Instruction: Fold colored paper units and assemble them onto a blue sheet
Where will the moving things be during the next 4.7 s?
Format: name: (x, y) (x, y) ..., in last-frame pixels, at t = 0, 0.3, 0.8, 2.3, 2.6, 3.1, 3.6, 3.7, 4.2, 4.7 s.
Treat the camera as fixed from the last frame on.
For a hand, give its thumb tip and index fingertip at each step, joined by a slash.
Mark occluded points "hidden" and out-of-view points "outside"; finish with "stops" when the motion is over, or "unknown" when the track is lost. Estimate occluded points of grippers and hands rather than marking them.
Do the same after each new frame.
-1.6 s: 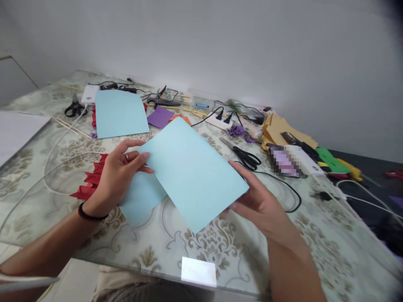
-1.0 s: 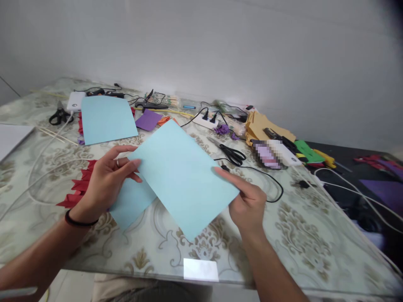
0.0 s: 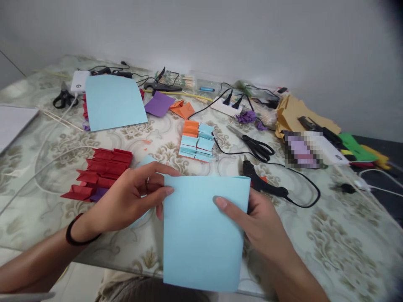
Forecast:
light blue rectangular paper sheet: (204, 232) (204, 231) (202, 230) (201, 241) (199, 242) (196, 226) (196, 203) (196, 203) (196, 186) (202, 186)
left hand: (172, 190)/(180, 176) (171, 190)/(178, 178) (172, 187)/(177, 175) (169, 185)/(176, 173) (168, 185)/(175, 174) (172, 181)/(171, 166) (172, 187)/(163, 197) (172, 187)/(162, 197) (170, 182)/(160, 193) (172, 189)/(161, 199)
right hand: (214, 196)/(215, 197) (214, 196)/(216, 197) (222, 189)/(218, 195) (235, 179)/(246, 204) (237, 177)/(247, 203) (224, 179)/(238, 199) (224, 177)/(223, 186) (222, 177)/(225, 189) (224, 179)/(221, 188) (223, 177)/(226, 188)

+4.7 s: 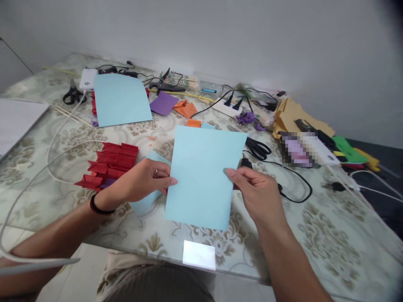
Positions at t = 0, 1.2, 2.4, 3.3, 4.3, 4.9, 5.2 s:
light blue rectangular paper sheet: (205, 177) (198, 156) (194, 152) (196, 164) (195, 188) (194, 204) (196, 205)
left hand: (177, 180)/(167, 188) (174, 177)/(166, 183) (175, 168)/(167, 176) (175, 169)/(160, 179) (176, 167)/(163, 175) (172, 164)/(175, 155) (174, 167)/(176, 157)
right hand: (224, 170)/(225, 180) (216, 176)/(228, 191) (214, 176)/(213, 185) (217, 172)/(217, 184) (219, 176)/(223, 194) (216, 177)/(220, 194) (219, 174)/(231, 192)

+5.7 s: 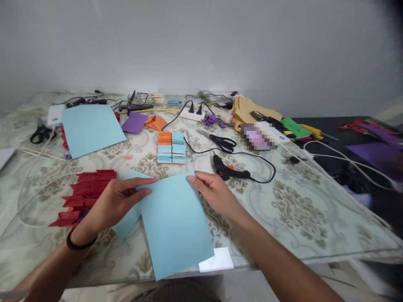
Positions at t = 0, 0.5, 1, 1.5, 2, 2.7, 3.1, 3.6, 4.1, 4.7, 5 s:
light blue rectangular paper sheet: (176, 224) (178, 233) (168, 244) (144, 184) (174, 189) (157, 219) (157, 248) (158, 247) (160, 248) (160, 241) (164, 248)
left hand: (151, 190)/(155, 182) (158, 197)/(150, 208) (156, 198)/(156, 204) (107, 158)/(103, 162) (148, 193)/(139, 196) (150, 190)/(130, 202) (165, 212)/(154, 225) (162, 210)/(164, 217) (159, 212)/(163, 219) (158, 206)/(157, 211) (161, 209)/(160, 217)
right hand: (188, 176)/(206, 189) (176, 190)/(193, 202) (168, 208)/(180, 221) (204, 166)/(192, 171) (200, 171)/(198, 173) (186, 182)/(185, 168) (170, 207)/(169, 210) (171, 211)/(169, 213) (171, 215)/(169, 216) (174, 203)/(172, 196) (171, 208)/(168, 210)

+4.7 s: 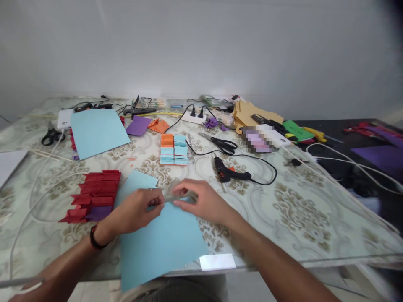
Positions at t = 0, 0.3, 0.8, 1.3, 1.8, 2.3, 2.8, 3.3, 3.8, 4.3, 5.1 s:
light blue rectangular paper sheet: (162, 239) (166, 246) (182, 220) (175, 215) stops
red and purple folded paper unit: (94, 196) (94, 196) (94, 196) (94, 196) (94, 201) (89, 209) (82, 218) (130, 220) (125, 251) (145, 218) (146, 219)
left hand: (160, 205)/(160, 210) (163, 208)/(162, 215) (145, 197)/(141, 206) (112, 172)/(113, 174) (99, 215)/(105, 204) unknown
right hand: (176, 202)/(174, 195) (173, 207)/(170, 209) (191, 186)/(192, 190) (185, 186)/(185, 189) (185, 185)/(184, 189) (183, 187)/(183, 190) (184, 185)/(183, 188) (181, 186)/(181, 189) (181, 186)/(180, 189) (181, 186)/(180, 188) (187, 168)/(185, 161)

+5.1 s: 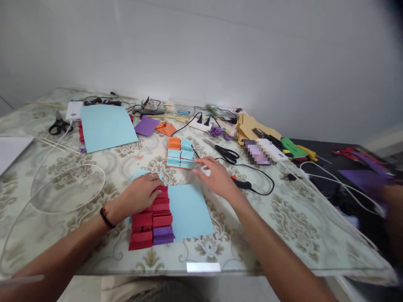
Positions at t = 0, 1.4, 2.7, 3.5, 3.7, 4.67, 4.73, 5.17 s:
light blue rectangular paper sheet: (183, 211) (183, 211) (183, 211) (175, 211) (175, 206) (172, 192) stops
red and purple folded paper unit: (152, 217) (151, 219) (152, 221) (155, 213) (154, 209) (154, 192) (153, 190) (153, 194)
blue and orange folded paper unit: (181, 153) (191, 213) (195, 214) (193, 211) (194, 208) (191, 196) stops
left hand: (156, 189)/(162, 190) (156, 190)/(163, 191) (152, 210)/(149, 195) (155, 197)/(156, 184) (155, 192)/(154, 180) (155, 175)/(148, 176) (156, 174)/(149, 173) (152, 175)/(151, 167)
right hand: (193, 172)/(192, 165) (207, 227)/(188, 205) (192, 211)/(192, 189) (195, 194)/(196, 180) (196, 191)/(197, 178) (194, 176)/(196, 175) (192, 176)/(193, 170) (192, 176)/(197, 176)

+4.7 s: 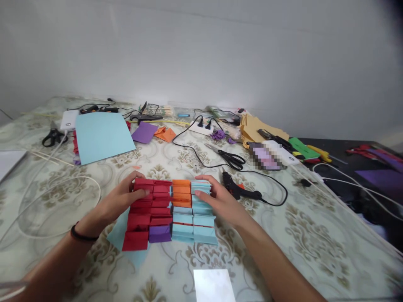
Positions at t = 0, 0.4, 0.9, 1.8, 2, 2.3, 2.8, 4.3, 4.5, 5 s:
light blue rectangular paper sheet: (171, 209) (173, 213) (193, 186) hidden hidden hidden (174, 269) (210, 300) (207, 297) outside
red and purple folded paper unit: (149, 212) (149, 215) (161, 225) (192, 240) (194, 238) (211, 264) (178, 263) (196, 226) (205, 224) (184, 260)
blue and orange folded paper unit: (193, 211) (192, 214) (204, 227) (209, 211) (209, 205) (199, 220) (183, 244) (193, 209) (189, 202) (184, 243)
left hand: (153, 190)/(145, 187) (148, 191)/(148, 180) (158, 237)/(148, 236) (178, 232)/(184, 227) (180, 226)/(183, 218) (181, 237)/(156, 186) (175, 268)/(172, 235) (187, 264)/(169, 224) (180, 242)/(163, 214) (189, 269)/(183, 248)
right hand: (194, 189)/(195, 181) (194, 189)/(199, 188) (198, 237)/(211, 242) unknown

